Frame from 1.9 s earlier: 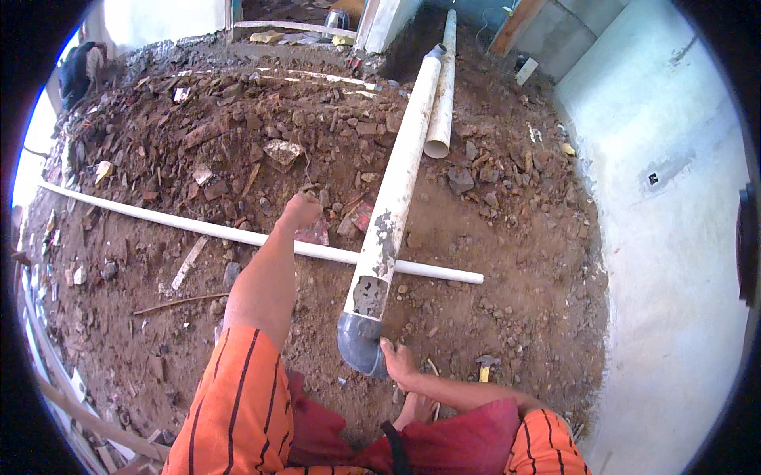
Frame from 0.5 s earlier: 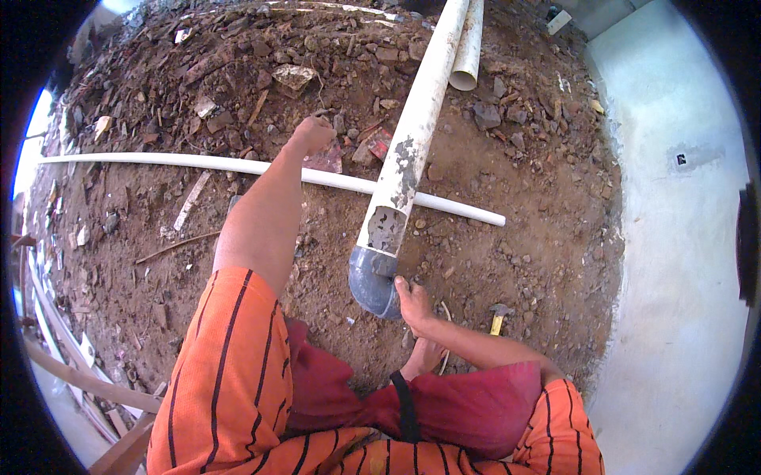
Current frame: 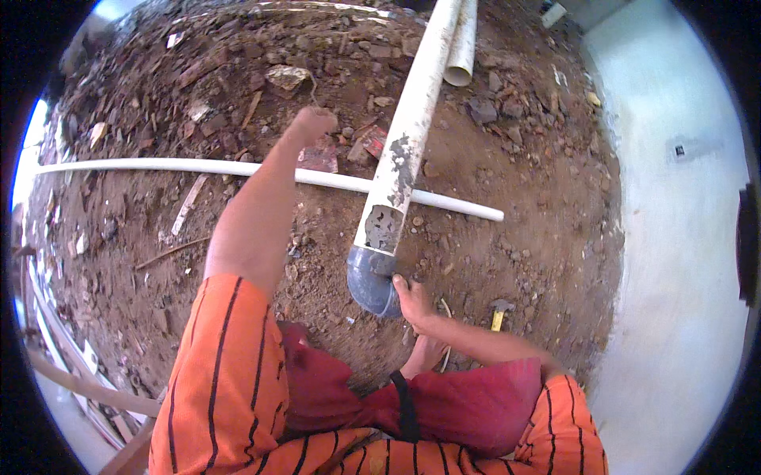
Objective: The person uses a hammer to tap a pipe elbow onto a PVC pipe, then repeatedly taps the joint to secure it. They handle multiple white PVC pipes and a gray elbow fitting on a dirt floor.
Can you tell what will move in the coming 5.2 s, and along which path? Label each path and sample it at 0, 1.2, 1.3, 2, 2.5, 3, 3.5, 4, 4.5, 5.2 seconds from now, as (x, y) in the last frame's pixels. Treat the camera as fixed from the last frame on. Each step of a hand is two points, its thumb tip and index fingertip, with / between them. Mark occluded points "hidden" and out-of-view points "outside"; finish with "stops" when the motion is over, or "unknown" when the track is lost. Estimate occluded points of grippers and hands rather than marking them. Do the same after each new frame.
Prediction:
white PVC pipe with gray elbow: (410, 131) (414, 134) (405, 131) (363, 118) (362, 159) (451, 208) (450, 213) (445, 202) (444, 203) (447, 209)
yellow-handled claw hammer: (498, 318) (498, 318) (498, 318) (498, 318) (498, 318) (498, 318) (496, 333) (499, 264) (409, 259) (407, 248)
left hand: (330, 121)/(330, 119) (357, 248)/(366, 232) (350, 249)/(359, 230) (245, 308)/(257, 290) (217, 344)/(229, 325) (300, 231)/(312, 220) (312, 232)/(311, 220) (313, 218)/(313, 214) (315, 223)/(310, 217) (320, 228)/(323, 222)
right hand: (395, 277)/(397, 290) (407, 290)/(407, 282) (420, 288)/(421, 278) (377, 183)/(374, 178) (360, 183)/(344, 170) (495, 246)/(514, 233) (507, 343)/(517, 341) (485, 280)/(472, 279) (417, 260)/(421, 264) (421, 261)/(425, 263)

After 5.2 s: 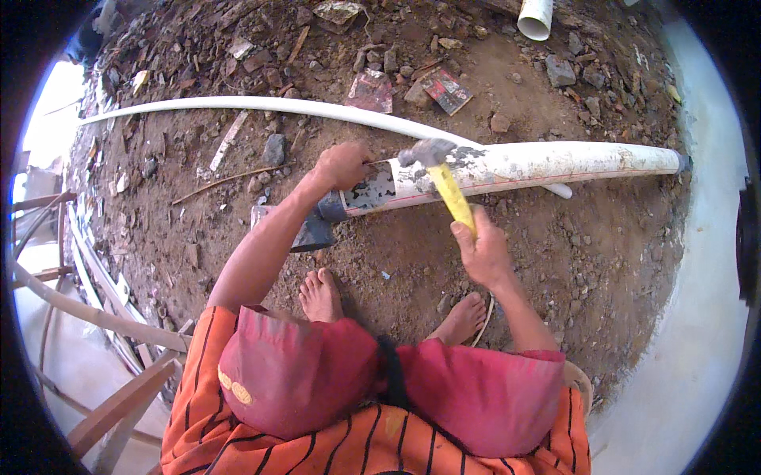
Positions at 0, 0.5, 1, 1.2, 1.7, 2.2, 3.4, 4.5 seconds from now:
yellow-handled claw hammer: (455, 202) (487, 200) (480, 202) (505, 198) (492, 214) (522, 194) (470, 233) (524, 186)
left hand: (363, 167)/(368, 161) (372, 171)/(377, 166) (375, 170)/(377, 162) (373, 170)/(378, 162) (372, 169)/(384, 162) (372, 170)/(386, 162) (377, 217)/(389, 150) (379, 217)/(390, 153)
right hand: (470, 220)/(475, 223) (472, 216)/(476, 219) (476, 221)/(483, 222) (486, 212)/(487, 214) (490, 223)/(498, 224) (505, 205)/(507, 204) (461, 258)/(472, 246) (480, 215)/(490, 210)

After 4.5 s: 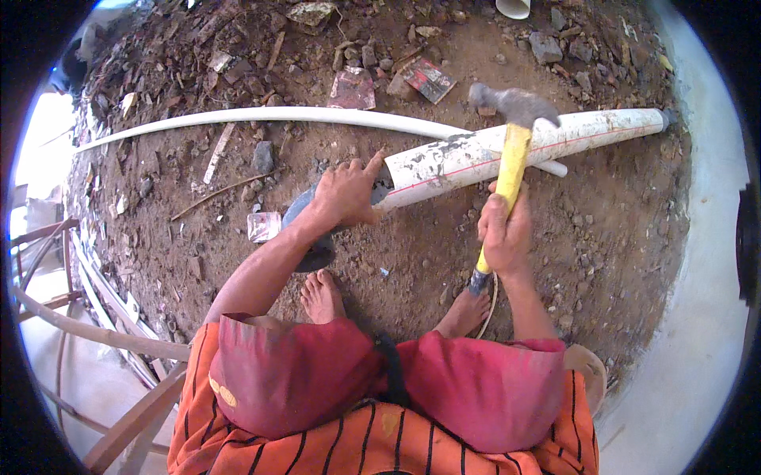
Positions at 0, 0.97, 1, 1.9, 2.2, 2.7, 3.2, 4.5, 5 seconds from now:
white PVC pipe with gray elbow: (493, 152) (504, 128) (505, 127) (498, 133) (501, 134) (500, 132) (495, 130) (487, 111) (490, 113)
yellow-handled claw hammer: (510, 172) (475, 190) (470, 193) (491, 178) (488, 180) (490, 183) (495, 166) (508, 194) (535, 195)
left hand: (371, 217)/(375, 151) (351, 184)/(367, 122) (351, 183)/(366, 122) (352, 184)/(368, 138) (354, 181)/(371, 138) (353, 193)/(369, 141) (356, 189)/(368, 133) (288, 197)/(275, 152) (280, 179)/(230, 156)
right hand: (471, 205)/(482, 199) (472, 206)/(485, 201) (469, 209)/(482, 203) (482, 194)/(497, 190) (493, 188)/(504, 190) (486, 202)/(496, 197) (481, 190)/(495, 185) (503, 212)/(495, 209) (533, 232)/(521, 214)

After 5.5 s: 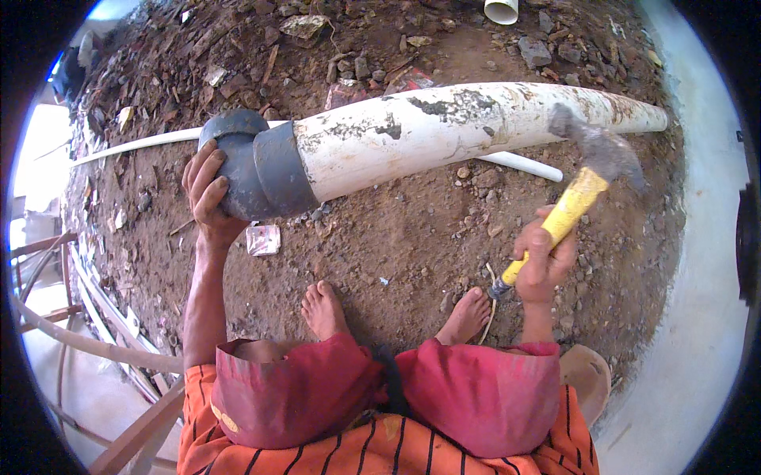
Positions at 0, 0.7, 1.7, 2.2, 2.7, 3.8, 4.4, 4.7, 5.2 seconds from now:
white PVC pipe with gray elbow: (476, 120) (521, 135) (702, 200) (692, 231) (706, 235) (576, 204) (561, 201) (546, 191) (460, 184)
yellow-handled claw hammer: (568, 211) (508, 258) stops
left hand: (265, 183)/(220, 180) (260, 231)/(234, 226) (312, 178)/(313, 126) (347, 194)/(362, 161) (615, 278)/(620, 220) (557, 169)/(593, 194) (546, 174)/(564, 189) (492, 82)/(493, 90) (270, 27)/(273, 34)
right hand: (537, 232)/(525, 219) (584, 177)/(558, 157) unknown

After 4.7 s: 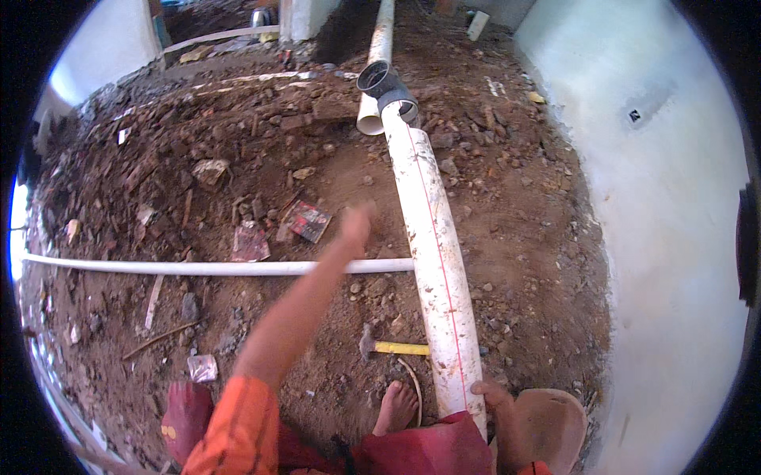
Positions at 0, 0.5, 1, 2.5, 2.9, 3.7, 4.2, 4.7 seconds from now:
white PVC pipe with gray elbow: (442, 285) (359, 301) (318, 309) (377, 330) (382, 271) (344, 264) (354, 274) (407, 225)
left hand: (376, 205)/(380, 210) (200, 168)/(202, 173) (176, 185)/(177, 185) (289, 368)/(313, 292) (304, 347)/(308, 278) (341, 274)/(330, 230) (270, 391)/(264, 348) (351, 345)/(356, 317)
right hand: (465, 394)/(455, 370) (460, 400)/(439, 366) (439, 404)/(418, 362) (458, 350)/(415, 301) (439, 261)/(421, 216) (307, 318)/(311, 299) (355, 273)/(367, 252) (414, 219)/(400, 214)

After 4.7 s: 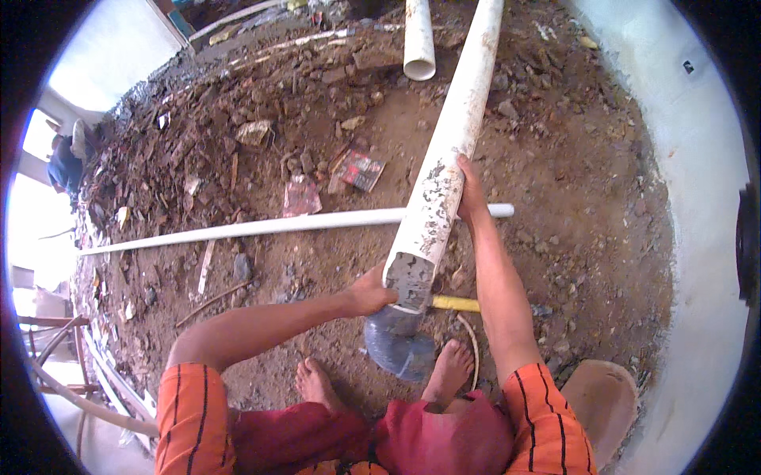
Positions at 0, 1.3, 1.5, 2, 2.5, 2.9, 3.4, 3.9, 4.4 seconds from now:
white PVC pipe with gray elbow: (447, 164) (463, 174) (467, 138) (470, 141) (461, 139) (443, 142) (451, 104) (619, 128) (598, 117)
left hand: (395, 301)/(401, 270) (442, 296)/(436, 272) (443, 296)/(432, 271) (444, 295)/(435, 271) (418, 297)/(410, 273) (346, 339)/(338, 307) (329, 332)/(309, 277) (309, 280)/(324, 195) (276, 163)/(246, 116)
right hand: (454, 157)/(440, 155) (474, 329)/(476, 319) (461, 339)/(476, 321) (456, 347)/(474, 333) (494, 287)/(488, 293) (456, 137)/(432, 134) (505, 79)/(469, 68) unknown

